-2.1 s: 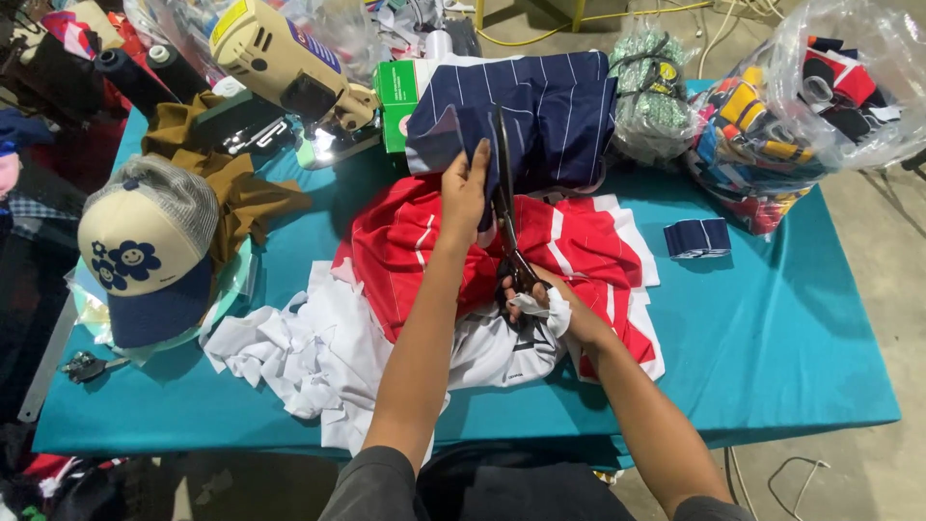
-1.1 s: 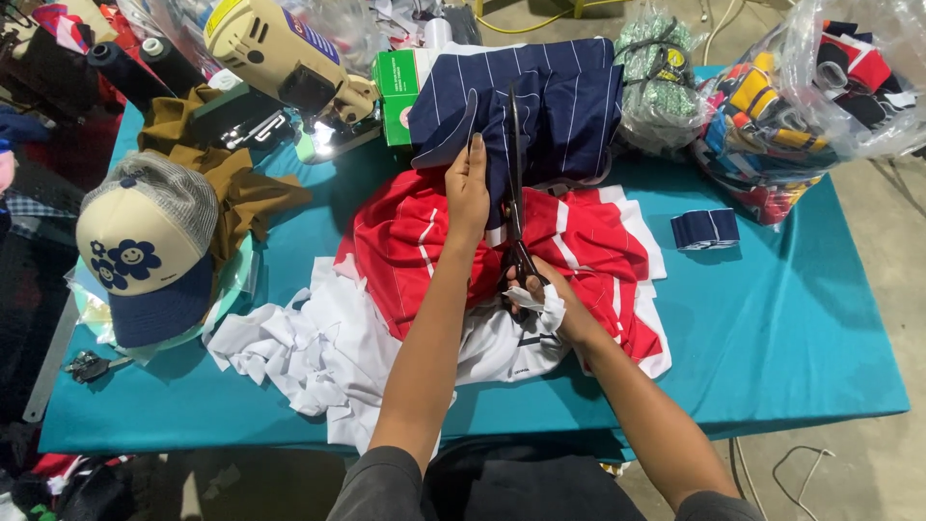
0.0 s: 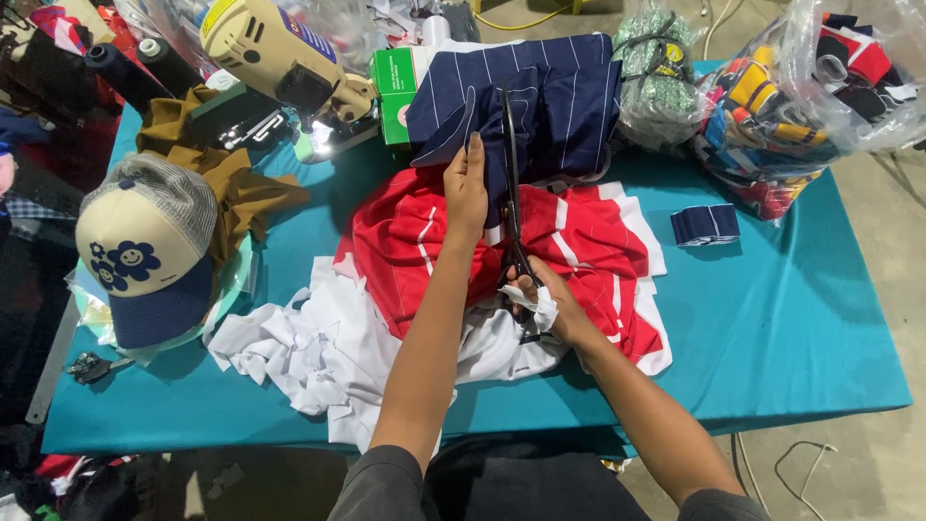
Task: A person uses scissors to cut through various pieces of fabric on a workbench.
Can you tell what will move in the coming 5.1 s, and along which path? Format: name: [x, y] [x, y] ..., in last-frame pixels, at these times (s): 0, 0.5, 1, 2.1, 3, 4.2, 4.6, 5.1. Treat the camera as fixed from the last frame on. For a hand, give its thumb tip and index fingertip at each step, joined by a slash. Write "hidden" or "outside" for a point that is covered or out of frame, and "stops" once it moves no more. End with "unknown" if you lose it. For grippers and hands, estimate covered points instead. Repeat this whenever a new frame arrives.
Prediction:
large black tailor's scissors: [514, 229] [516, 228] [514, 228] [552, 235] [535, 242] [520, 252] [503, 223] [496, 217]
left hand: [474, 144]/[489, 174] [480, 149]/[491, 182] [476, 149]/[489, 178] [396, 146]/[418, 133] [417, 143]/[430, 159] [441, 137]/[468, 148] [432, 147]/[442, 139] [433, 148]/[446, 137]
right hand: [515, 272]/[503, 278] [523, 268]/[507, 272] [515, 270]/[506, 278] [626, 265]/[566, 271] [607, 272]/[558, 278] [551, 303]/[525, 296] [527, 279]/[508, 277] [501, 276]/[500, 269]

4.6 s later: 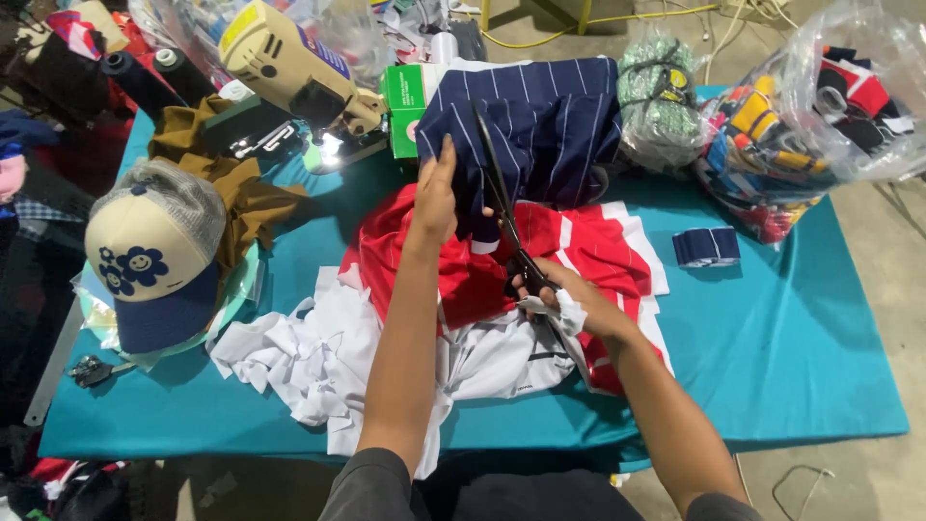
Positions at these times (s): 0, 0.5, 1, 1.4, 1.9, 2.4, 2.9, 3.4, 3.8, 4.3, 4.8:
left hand: [441, 157]/[450, 150] [441, 158]/[455, 148] [457, 143]/[480, 143] [447, 152]/[465, 148] [444, 152]/[464, 151] [439, 153]/[461, 156] [456, 154]/[471, 152] [472, 151]/[490, 143] [477, 152]/[500, 144] stops
right hand: [534, 290]/[514, 287] [507, 287]/[506, 280] [504, 291]/[503, 281] [506, 284]/[501, 281] [504, 287]/[504, 284] [505, 289]/[506, 284] [520, 287]/[508, 279] [515, 286]/[516, 274] stops

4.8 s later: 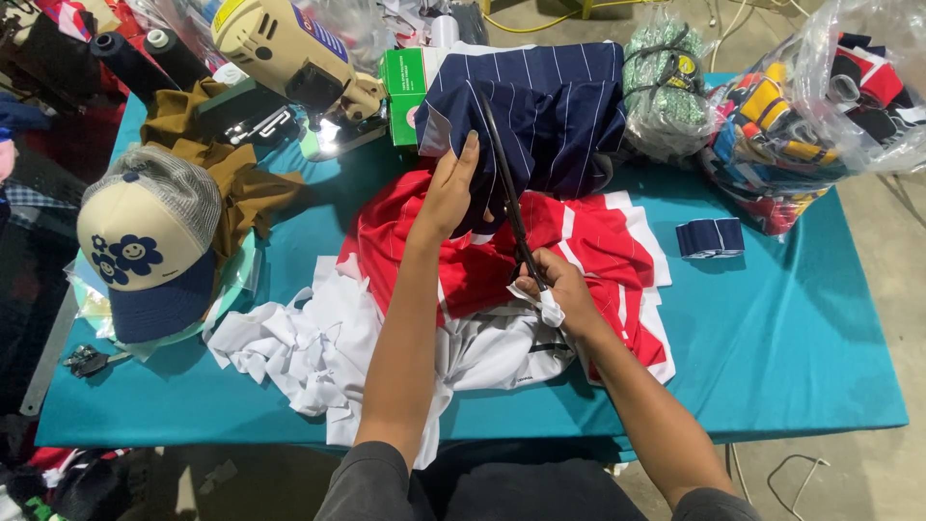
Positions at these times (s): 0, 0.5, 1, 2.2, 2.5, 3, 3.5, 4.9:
large black tailor's scissors: [515, 220] [518, 218] [548, 234] [542, 290] stops
navy pinstriped fabric: [524, 129] [523, 130] [522, 132] [521, 133] [530, 143] [533, 141] [531, 144] [527, 150]
left hand: [474, 141]/[498, 139] [472, 139]/[495, 135] [447, 139]/[470, 149] [515, 199]/[500, 223] [536, 222]/[553, 188] [487, 159]/[501, 160] [429, 127]/[442, 144] [541, 182]/[539, 154]
right hand: [513, 278]/[520, 274] [516, 276]/[525, 273] [573, 301]/[572, 292] [583, 191]/[579, 181] [556, 223]/[551, 213] [598, 162]/[595, 159] [634, 140]/[631, 160] [530, 227]/[523, 161]

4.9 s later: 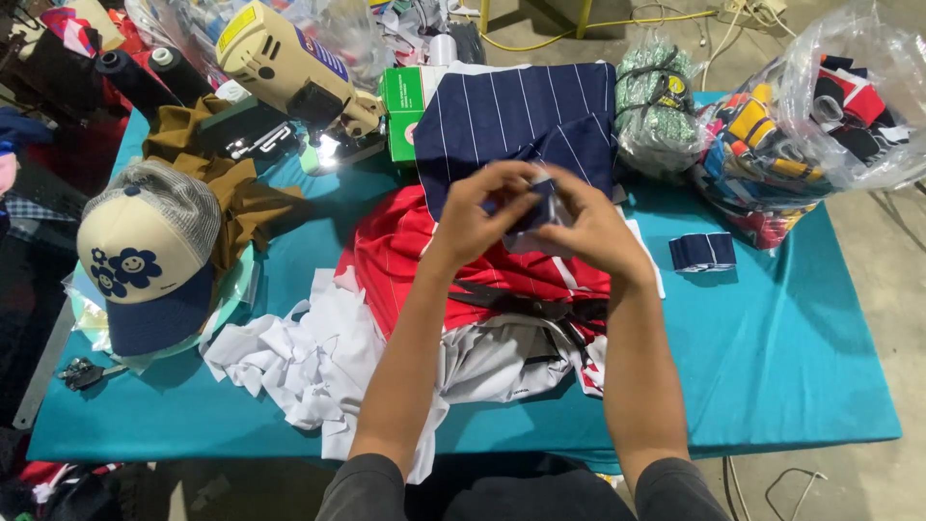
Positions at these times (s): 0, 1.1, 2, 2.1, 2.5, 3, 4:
navy pinstriped fabric: [524, 168] [504, 165] [515, 160] [515, 156] [517, 160] [515, 159] [519, 150]
left hand: [537, 199]/[535, 173] [477, 175]/[457, 158] [477, 178]/[484, 182] [480, 162]/[484, 157] [482, 169]/[484, 181] [452, 148]/[454, 174] [480, 189]/[466, 159]
right hand: [527, 243]/[520, 179] [515, 211]/[535, 163] [546, 203]/[539, 196] [558, 182]/[553, 173] [551, 202]/[546, 193] [549, 211]/[550, 206] [572, 201]/[564, 186]

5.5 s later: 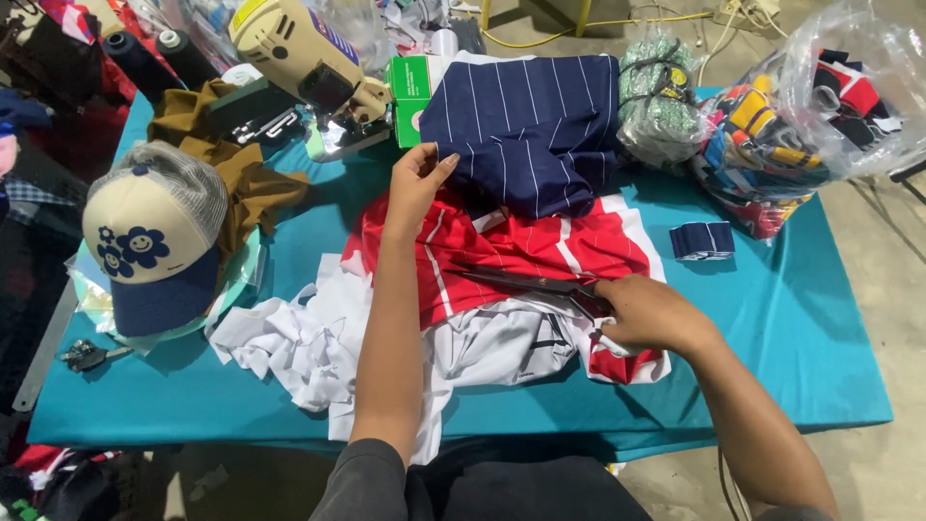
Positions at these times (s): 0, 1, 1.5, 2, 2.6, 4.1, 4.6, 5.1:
large black tailor's scissors: [550, 287] [541, 227] [554, 221] [562, 206] [566, 207] [573, 214] [569, 223] [535, 292]
left hand: [454, 158]/[449, 151] [481, 197]/[470, 204] [526, 224]/[521, 214] [566, 274]/[585, 255] [570, 275]/[570, 269] [461, 142]/[478, 182] [487, 173]/[485, 165] [444, 131]/[446, 136]
right hand: [606, 331]/[600, 305] [554, 280]/[538, 281] [562, 259]/[547, 271] [551, 261]/[545, 272] [543, 268]/[538, 262] [567, 259]/[565, 270] [602, 285]/[554, 283] [574, 379]/[546, 365]

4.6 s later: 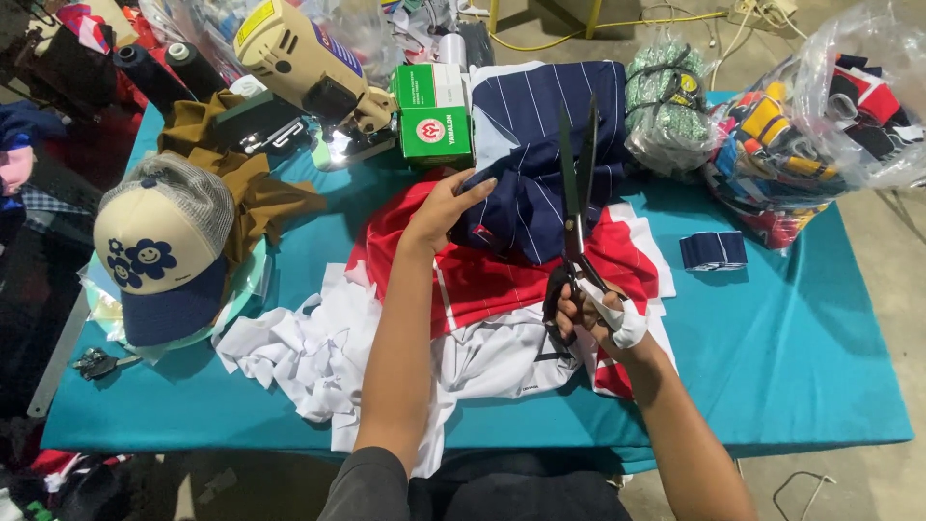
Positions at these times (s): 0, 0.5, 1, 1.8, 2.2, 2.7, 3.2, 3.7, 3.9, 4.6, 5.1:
large black tailor's scissors: [574, 234] [538, 306] [539, 298] [535, 261] [530, 249] stops
navy pinstriped fabric: [538, 171] [534, 159] [537, 159] [544, 159] stops
left hand: [490, 184]/[489, 175] [446, 145]/[450, 147] [506, 172]/[488, 166] [511, 193]/[497, 181] [515, 206]/[505, 182] [494, 145]/[500, 169] [475, 153]/[489, 152] [466, 145]/[480, 152] [468, 150]/[481, 149] [457, 155]/[469, 155] [463, 158]/[476, 156]
right hand: [608, 298]/[560, 295] [577, 397]/[549, 380] [565, 378]/[536, 363] [557, 346]/[535, 330] [542, 322]/[528, 313] [546, 317]/[534, 307] [539, 320]/[528, 309] [528, 326]/[527, 312] [524, 324]/[526, 314] [520, 322]/[524, 316] [529, 323]/[526, 317]

